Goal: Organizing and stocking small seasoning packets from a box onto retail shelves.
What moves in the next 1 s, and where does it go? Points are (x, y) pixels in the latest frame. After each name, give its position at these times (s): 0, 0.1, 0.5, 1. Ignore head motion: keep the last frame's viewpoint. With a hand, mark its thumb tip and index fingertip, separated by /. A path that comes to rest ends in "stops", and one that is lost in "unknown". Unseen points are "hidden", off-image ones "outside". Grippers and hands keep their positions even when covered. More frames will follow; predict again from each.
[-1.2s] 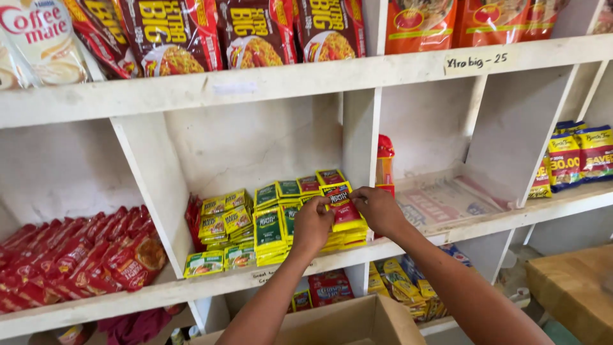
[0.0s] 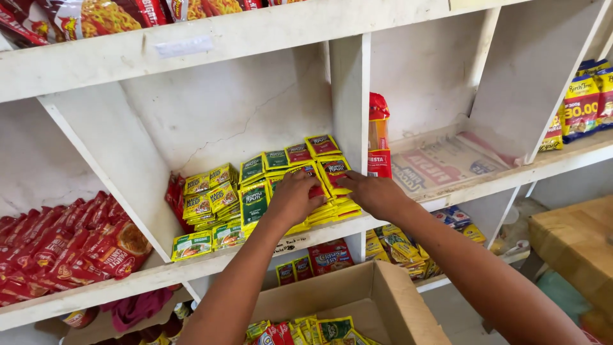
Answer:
left hand: (323, 202)/(317, 185) (323, 202)/(317, 185) (319, 207)/(314, 195) (273, 329)/(273, 328)
right hand: (353, 200)/(339, 183) (352, 199)/(338, 183) (349, 213)/(343, 190) outside/(292, 341)

